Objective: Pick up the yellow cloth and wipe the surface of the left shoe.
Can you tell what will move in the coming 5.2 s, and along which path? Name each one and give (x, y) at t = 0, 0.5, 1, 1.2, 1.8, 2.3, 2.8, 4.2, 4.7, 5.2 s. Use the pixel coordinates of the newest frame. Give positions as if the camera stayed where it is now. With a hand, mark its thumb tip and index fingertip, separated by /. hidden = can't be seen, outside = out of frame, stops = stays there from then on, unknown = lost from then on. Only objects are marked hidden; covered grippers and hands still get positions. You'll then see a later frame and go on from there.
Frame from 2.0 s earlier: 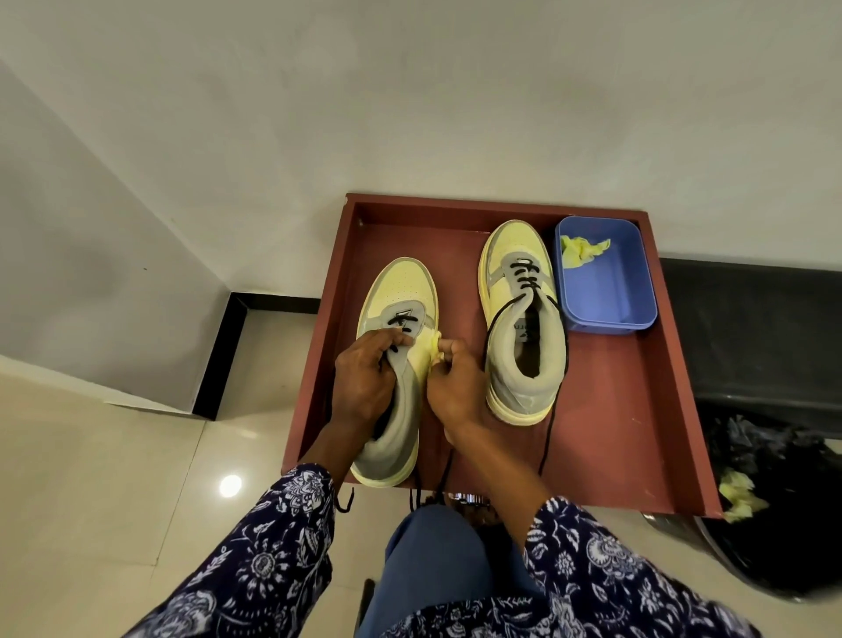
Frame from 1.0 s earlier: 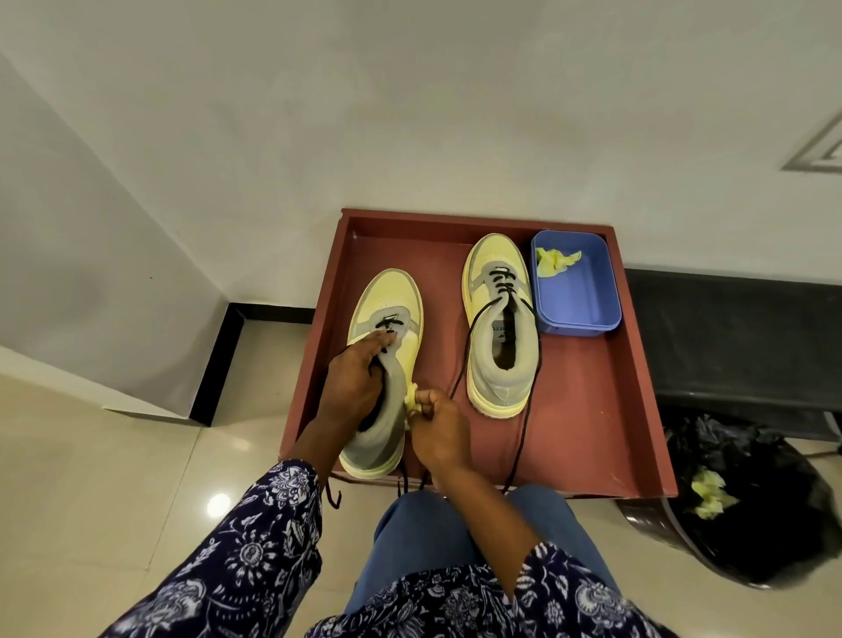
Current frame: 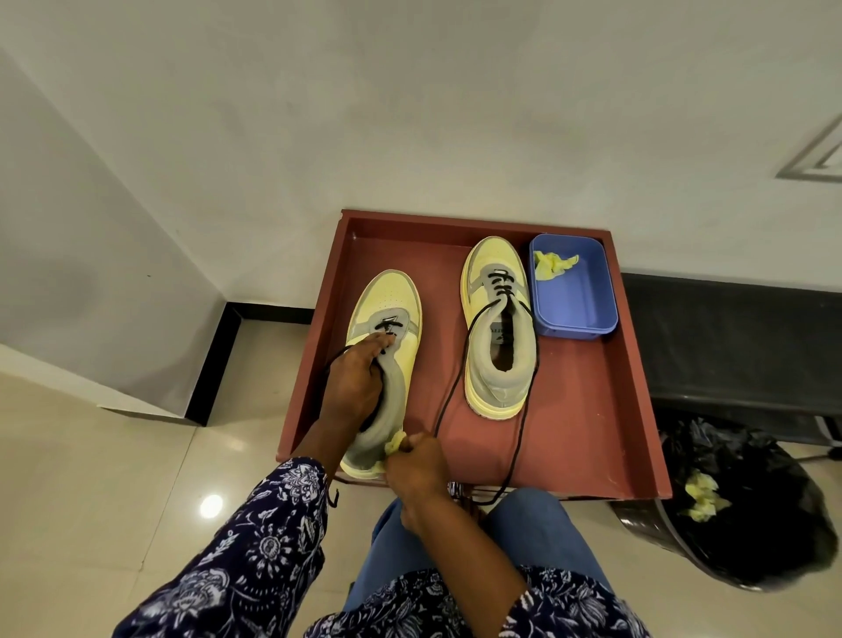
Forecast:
yellow and grey sneaker: (380, 374) (379, 375) (381, 377) (379, 379) (350, 389) (351, 366) (397, 352) (392, 347) stops
crumpled yellow cloth: (395, 443) (414, 429) (457, 425) (468, 422) (486, 436) (489, 441) (452, 458) (400, 434) (401, 430) (414, 383)
left hand: (369, 357)/(385, 338) (369, 359)/(386, 337) (366, 342)/(381, 323) (369, 340)/(379, 324) (340, 376)/(367, 352) (357, 350)/(368, 343) (400, 327)/(410, 328) (406, 386)/(380, 375) (402, 381)/(375, 366) (400, 379)/(374, 362)
right hand: (393, 460)/(388, 457) (413, 439)/(415, 422) (456, 437)/(458, 414) (465, 434)/(468, 412) (482, 446)/(486, 425) (484, 453)/(484, 433) (451, 463)/(450, 448) (403, 450)/(394, 436) (415, 450)/(396, 430) (434, 395)/(421, 375)

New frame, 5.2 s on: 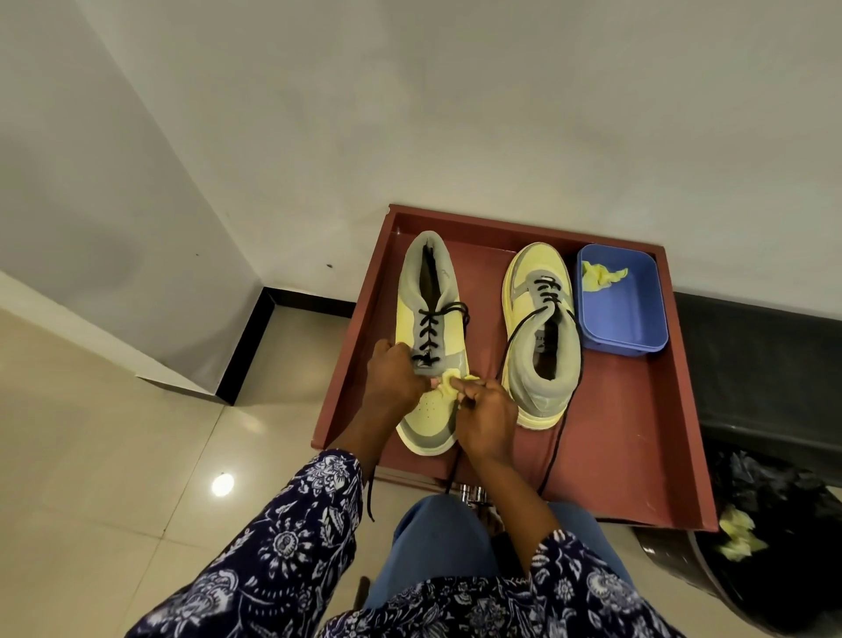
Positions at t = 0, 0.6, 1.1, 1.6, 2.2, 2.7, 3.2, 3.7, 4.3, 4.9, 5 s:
crumpled yellow cloth: (451, 383) (459, 339) (457, 397) (460, 346) (458, 400) (469, 344) (458, 386) (472, 354) (473, 375) (464, 324) (461, 336)
right hand: (471, 397)/(459, 376) (477, 354)/(463, 333) (468, 414)/(459, 390) (477, 356)/(467, 336) (463, 420)/(453, 397) (477, 360)/(465, 343) (450, 410)/(447, 396) (467, 385)/(466, 355) (468, 391)/(466, 367) (468, 354)/(455, 329) (461, 370)/(446, 345)

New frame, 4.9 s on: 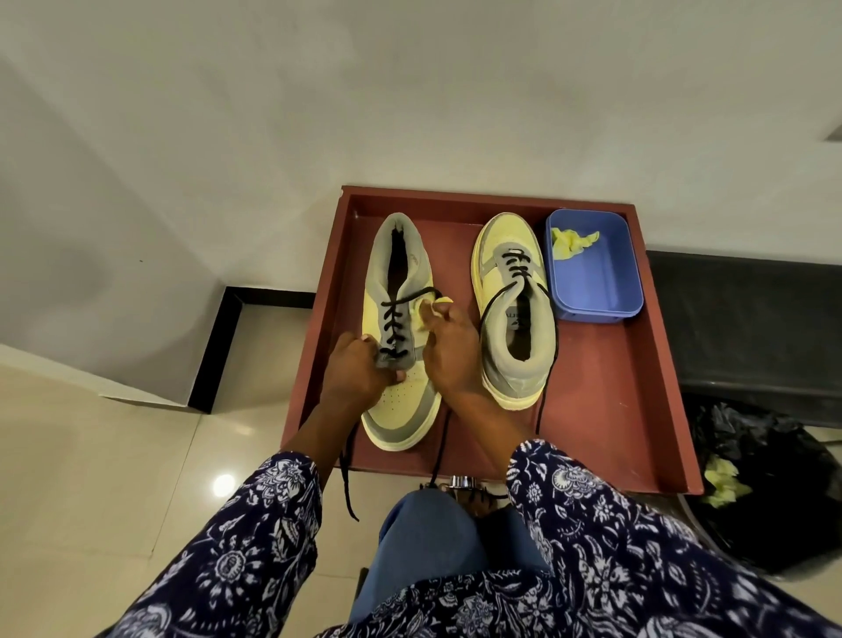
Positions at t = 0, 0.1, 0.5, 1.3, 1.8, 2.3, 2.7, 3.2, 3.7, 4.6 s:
yellow and grey sneaker: (400, 332) (399, 332) (399, 332) (401, 331) (401, 331) (401, 331) (400, 332) (398, 341) (379, 383) (392, 371)
crumpled yellow cloth: (432, 309) (430, 322) (435, 340) (410, 424) (417, 417) (433, 335) (439, 357) (416, 409) (457, 302) (419, 375)
left hand: (405, 365)/(382, 350) (405, 365)/(382, 350) (406, 365)/(381, 353) (405, 362)/(377, 348) (406, 360)/(378, 346) (405, 365)/(379, 358) (405, 363)/(379, 357) (395, 372)/(369, 351) (368, 415)/(340, 373) (392, 316)/(386, 336)
right hand: (438, 341)/(423, 315) (433, 358)/(416, 334) (439, 371)/(421, 355) (416, 447)/(402, 421) (426, 413)/(421, 399) (449, 344)/(439, 327) (443, 375)/(433, 351) (423, 421)/(412, 401) (470, 315)/(462, 287) (420, 388)/(413, 366)

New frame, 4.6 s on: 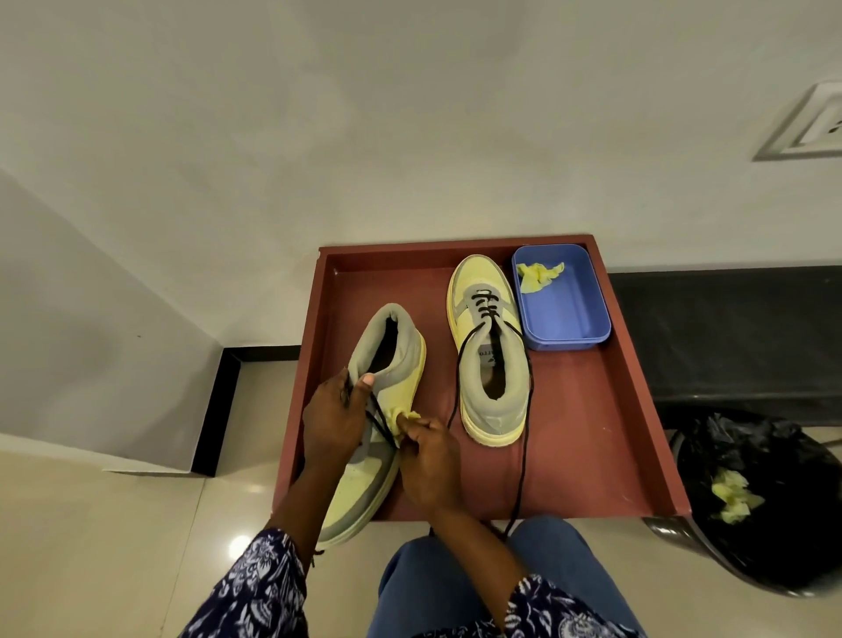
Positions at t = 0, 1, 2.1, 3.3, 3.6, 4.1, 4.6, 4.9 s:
yellow and grey sneaker: (375, 421) (382, 405) (385, 405) (385, 449) (384, 454) (380, 455) stops
crumpled yellow cloth: (404, 421) (418, 379) (432, 392) (438, 413) (436, 385) (426, 366) (424, 395) (427, 362)
left hand: (369, 369)/(367, 387) (384, 383)/(366, 360) (404, 376)/(384, 343) (413, 399)/(401, 399) (409, 400)/(398, 414) (398, 401)/(389, 411) stops
right hand: (405, 433)/(398, 412) (425, 391)/(422, 367) (437, 400)/(430, 381) (449, 427)/(435, 408) (433, 403)/(432, 382) (428, 372)/(432, 351) (419, 414)/(416, 397) (434, 372)/(440, 358)

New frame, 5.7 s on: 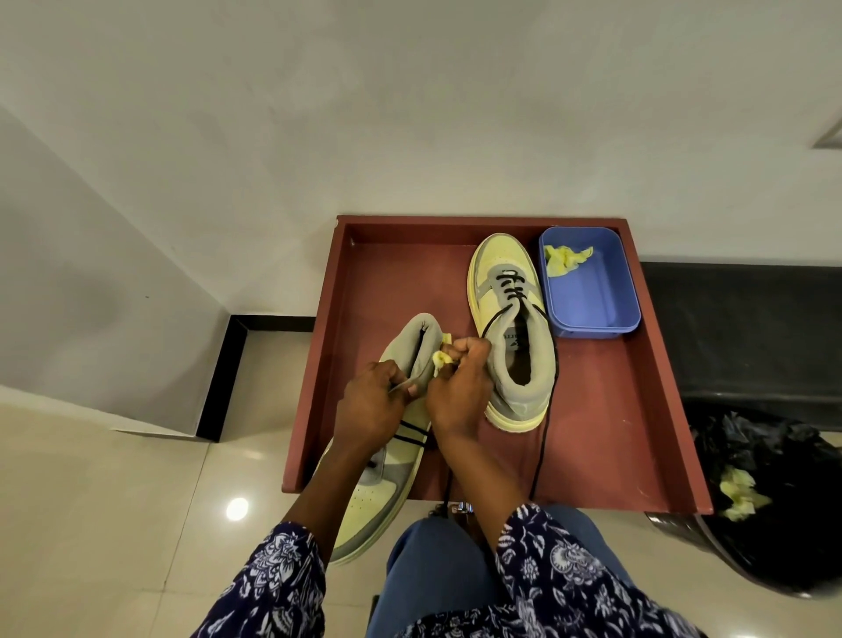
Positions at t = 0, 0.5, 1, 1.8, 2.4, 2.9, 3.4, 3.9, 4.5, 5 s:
yellow and grey sneaker: (391, 435) (392, 434) (391, 434) (393, 429) (407, 353) (415, 305) (417, 358) (424, 363) (421, 363) (418, 356)
crumpled yellow cloth: (443, 355) (434, 383) (445, 332) (438, 402) (515, 374) (527, 401) (496, 432) (483, 443) (472, 467) (418, 454)
left hand: (417, 381)/(403, 393) (413, 379)/(404, 386) (415, 379)/(404, 386) (425, 387)/(408, 371) (393, 337)/(387, 326) (349, 288)/(397, 276) (378, 394)/(403, 387) (386, 410)/(410, 398) (421, 421)/(430, 401) (431, 399)/(431, 392)
right hand: (452, 361)/(458, 347) (434, 399)/(434, 380) (447, 342)/(450, 330) (448, 416)/(447, 405) (522, 377)/(517, 357) (535, 403)/(533, 385) (497, 432)/(495, 420) (486, 446)/(481, 439) (474, 470)/(467, 455) (422, 480)/(407, 475)

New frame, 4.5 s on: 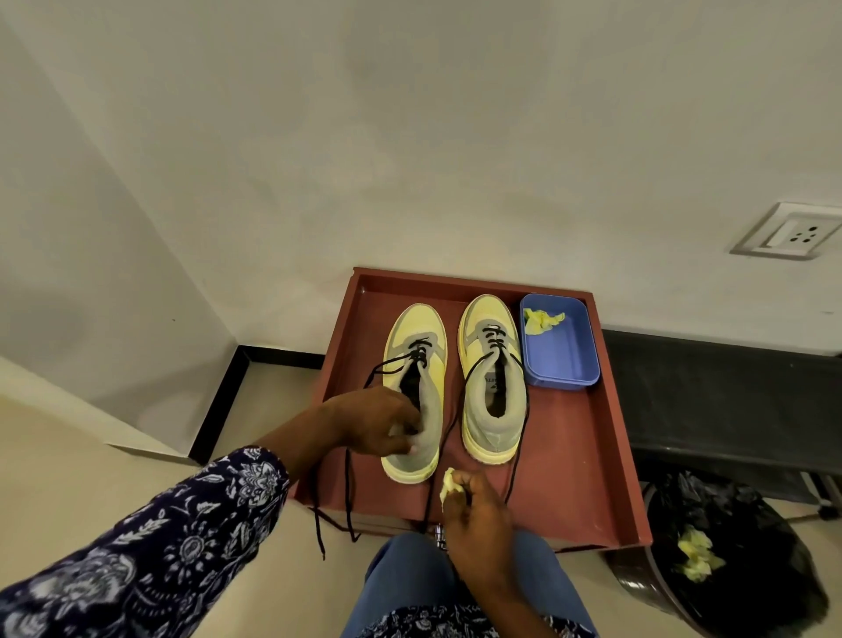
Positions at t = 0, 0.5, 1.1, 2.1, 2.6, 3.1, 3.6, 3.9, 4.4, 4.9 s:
crumpled yellow cloth: (450, 484) (406, 466) (403, 451) (409, 451) (430, 466) (441, 451) (431, 447) (439, 419) (424, 449) (425, 405)
left hand: (411, 440)/(419, 426) (420, 424)/(420, 420) (425, 419)/(423, 417) (424, 422)/(421, 422) (423, 423)/(422, 422) (421, 421)/(423, 419) (404, 446)/(410, 426) (410, 446)/(416, 430) (391, 420)/(380, 412) (381, 418)/(375, 410)
right hand: (452, 486)/(446, 474) (407, 488)/(395, 484) (400, 471)/(396, 463) (413, 461)/(413, 466) (437, 476)/(425, 473) (434, 459)/(433, 454) (433, 451)/(436, 435) (439, 433)/(436, 405) (420, 454)/(426, 424) (433, 417)/(419, 384)

